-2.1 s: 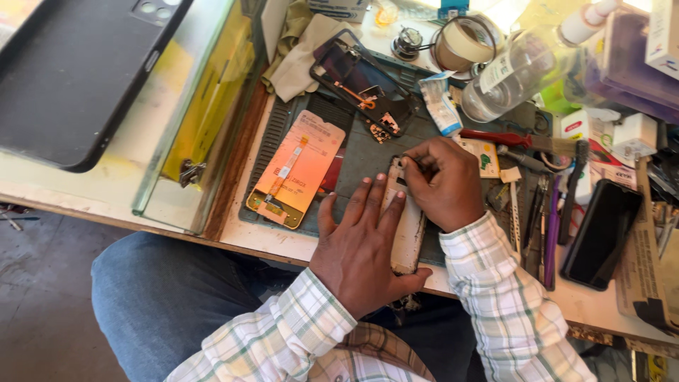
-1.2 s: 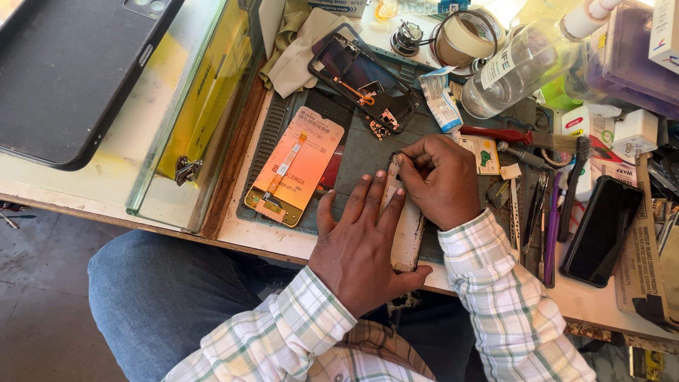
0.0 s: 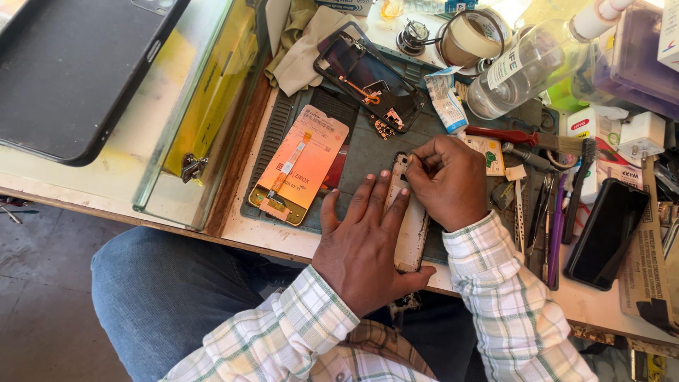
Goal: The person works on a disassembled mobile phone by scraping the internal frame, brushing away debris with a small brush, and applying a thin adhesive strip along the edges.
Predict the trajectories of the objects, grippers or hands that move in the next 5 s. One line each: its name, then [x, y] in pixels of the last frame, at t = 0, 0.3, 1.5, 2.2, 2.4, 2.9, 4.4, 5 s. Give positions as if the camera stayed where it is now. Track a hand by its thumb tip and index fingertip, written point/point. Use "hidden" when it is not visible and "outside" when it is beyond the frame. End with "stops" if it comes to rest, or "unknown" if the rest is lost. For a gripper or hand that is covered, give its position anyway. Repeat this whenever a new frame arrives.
left hand: [428, 275]/[399, 188] [428, 276]/[399, 188] [402, 285]/[367, 204] [381, 277]/[370, 200] [385, 277]/[370, 203] [382, 279]/[370, 205] [397, 287]/[368, 204] [399, 285]/[370, 205]
right hand: [410, 159]/[418, 159] [410, 157]/[416, 157] [389, 232]/[392, 226] [376, 252]/[379, 243] [377, 253]/[380, 244] [377, 253]/[379, 245] [384, 207]/[389, 200] [398, 177]/[403, 177]

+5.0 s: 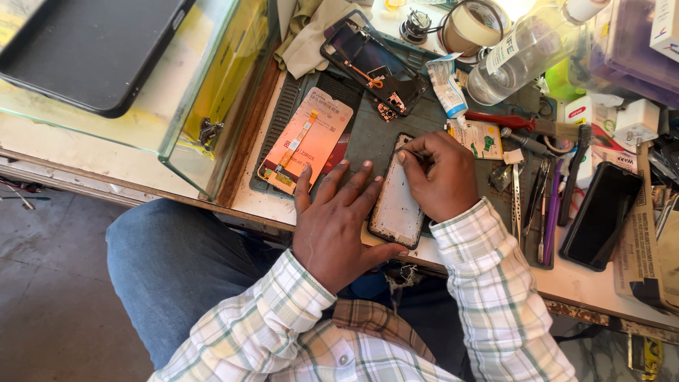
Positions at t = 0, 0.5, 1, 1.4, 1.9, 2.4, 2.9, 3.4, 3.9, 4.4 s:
small razor blade: hidden hidden hidden hidden hidden hidden hidden hidden [409, 229] [461, 198]
left hand: [403, 254]/[376, 178] [405, 256]/[376, 173] [388, 251]/[379, 174] [386, 251]/[380, 172] [388, 249]/[382, 171] [386, 248]/[380, 174] [389, 252]/[379, 174] [400, 259]/[378, 175] [401, 257]/[380, 174] [418, 264]/[380, 167]
right hand: [403, 154]/[408, 154] [392, 203]/[396, 197] [383, 220]/[388, 214] [385, 222]/[388, 216] [385, 223]/[388, 216] [383, 230]/[385, 223] [383, 242]/[381, 233] [399, 231]/[381, 226] [406, 228]/[404, 221] [466, 202]/[462, 189]

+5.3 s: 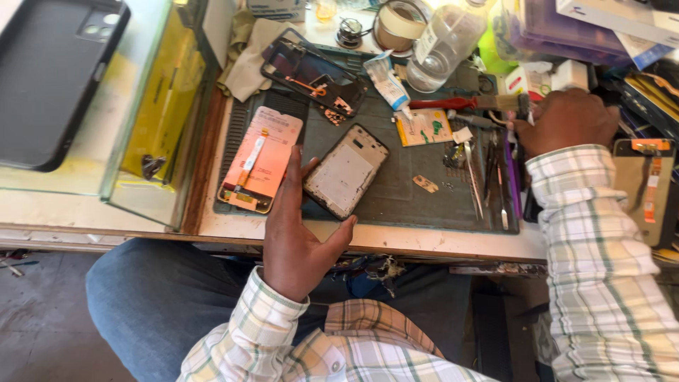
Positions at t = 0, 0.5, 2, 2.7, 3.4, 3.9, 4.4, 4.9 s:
phone internal frame: [346, 172] [339, 171] [350, 197] [352, 215] [359, 211] [360, 212] [364, 209] [366, 207]
black toothbrush: [524, 119] [558, 92] [400, 192] [350, 210] [387, 195] [386, 199] [391, 239] [359, 219]
left hand: [350, 221]/[290, 143] [324, 205]/[265, 153] [316, 233]/[315, 184] [330, 226]/[335, 207] [327, 241]/[326, 191] [317, 232]/[325, 194] [327, 249]/[328, 193] [329, 248]/[325, 191]
right hand: [516, 119]/[547, 121] [569, 77]/[571, 79] [397, 198]/[398, 184] [340, 214]/[353, 205] [385, 198]/[395, 192] [382, 204]/[389, 198] [360, 226]/[355, 216] [332, 231]/[333, 228]

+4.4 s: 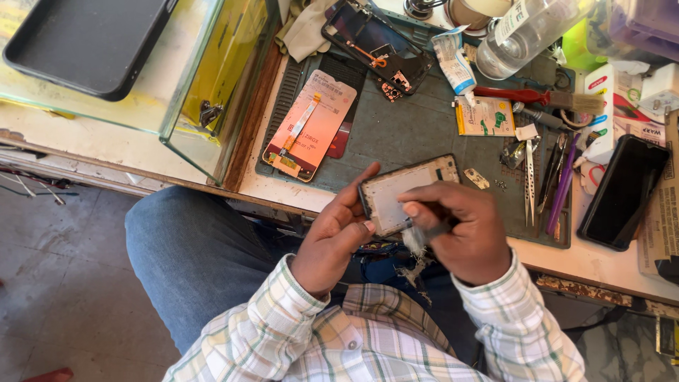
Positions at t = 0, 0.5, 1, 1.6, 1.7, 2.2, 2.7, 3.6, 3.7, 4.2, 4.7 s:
black toothbrush: [440, 227] [407, 201] [391, 207] [399, 208] [396, 204] [391, 214] [412, 221] [391, 197] [389, 196] [399, 193] [409, 194]
left hand: [370, 227]/[378, 168] [372, 226]/[375, 166] [374, 225]/[374, 170] [374, 229]/[375, 169] [375, 229]/[377, 170] [371, 223]/[372, 169] [367, 219]/[374, 167] [366, 222]/[375, 176] [367, 220]/[375, 174] [359, 212]/[375, 178] [370, 204]/[388, 187]
right hand: [410, 208]/[405, 197] [377, 209]/[377, 206] [378, 215]/[377, 208] [381, 218]/[378, 209] [379, 215]/[377, 210] [375, 213]/[379, 207] [383, 212]/[385, 195] [371, 203]/[375, 198] [372, 203]/[378, 198] [382, 204]/[386, 195] [403, 202]/[412, 193]

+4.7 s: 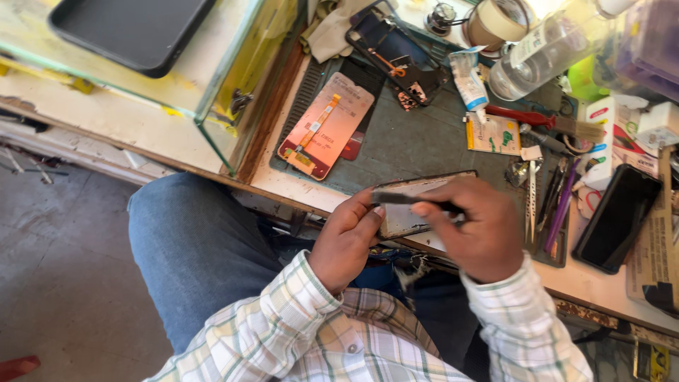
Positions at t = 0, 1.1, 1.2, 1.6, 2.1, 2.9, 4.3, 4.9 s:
phone internal frame: [422, 205] [421, 197] [417, 197] [420, 197] [421, 197] [427, 169] [439, 174] [436, 176]
black toothbrush: [424, 202] [426, 195] [427, 190] [423, 191] [428, 195] [559, 183] [522, 221] [561, 218]
left hand: [384, 209]/[402, 194] [381, 203]/[398, 191] [378, 201]/[397, 192] [380, 201]/[394, 194] [382, 207]/[396, 194] [381, 187]/[389, 165] [388, 195]/[401, 165] [385, 196]/[398, 168]
right hand: [418, 209]/[428, 201] [420, 200]/[430, 197] [417, 188]/[431, 188] [419, 197]/[433, 193] [423, 191]/[437, 191] [555, 187]/[559, 173] [494, 219]/[500, 173] [547, 202]/[547, 165]

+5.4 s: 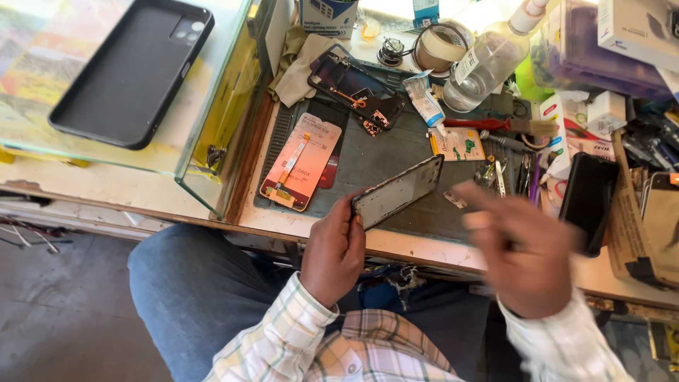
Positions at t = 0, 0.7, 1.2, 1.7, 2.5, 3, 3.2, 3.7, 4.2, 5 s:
phone internal frame: [398, 192] [393, 202] [390, 205] [391, 212] [394, 210] [393, 208] [394, 209] [396, 211] [403, 191] [398, 194]
black toothbrush: [499, 231] [484, 177] [379, 200] [408, 194] [486, 179] [484, 206] [464, 192] [472, 200] [476, 203] [458, 208]
left hand: [357, 217]/[364, 192] [356, 217]/[366, 200] [358, 217]/[368, 207] [358, 218]/[369, 207] [355, 218]/[369, 209] [354, 216]/[369, 205] [356, 216]/[369, 208] [357, 219]/[368, 206] [368, 208]/[373, 186] [362, 209]/[371, 197]
right hand: [472, 214]/[469, 185] [466, 185]/[459, 164] [379, 201]/[374, 187] [397, 196]/[392, 180] [471, 181]/[474, 167] [468, 216]/[464, 203] [448, 185]/[450, 174] [453, 204]/[455, 194] [461, 213]/[465, 200] [432, 211]/[434, 203]

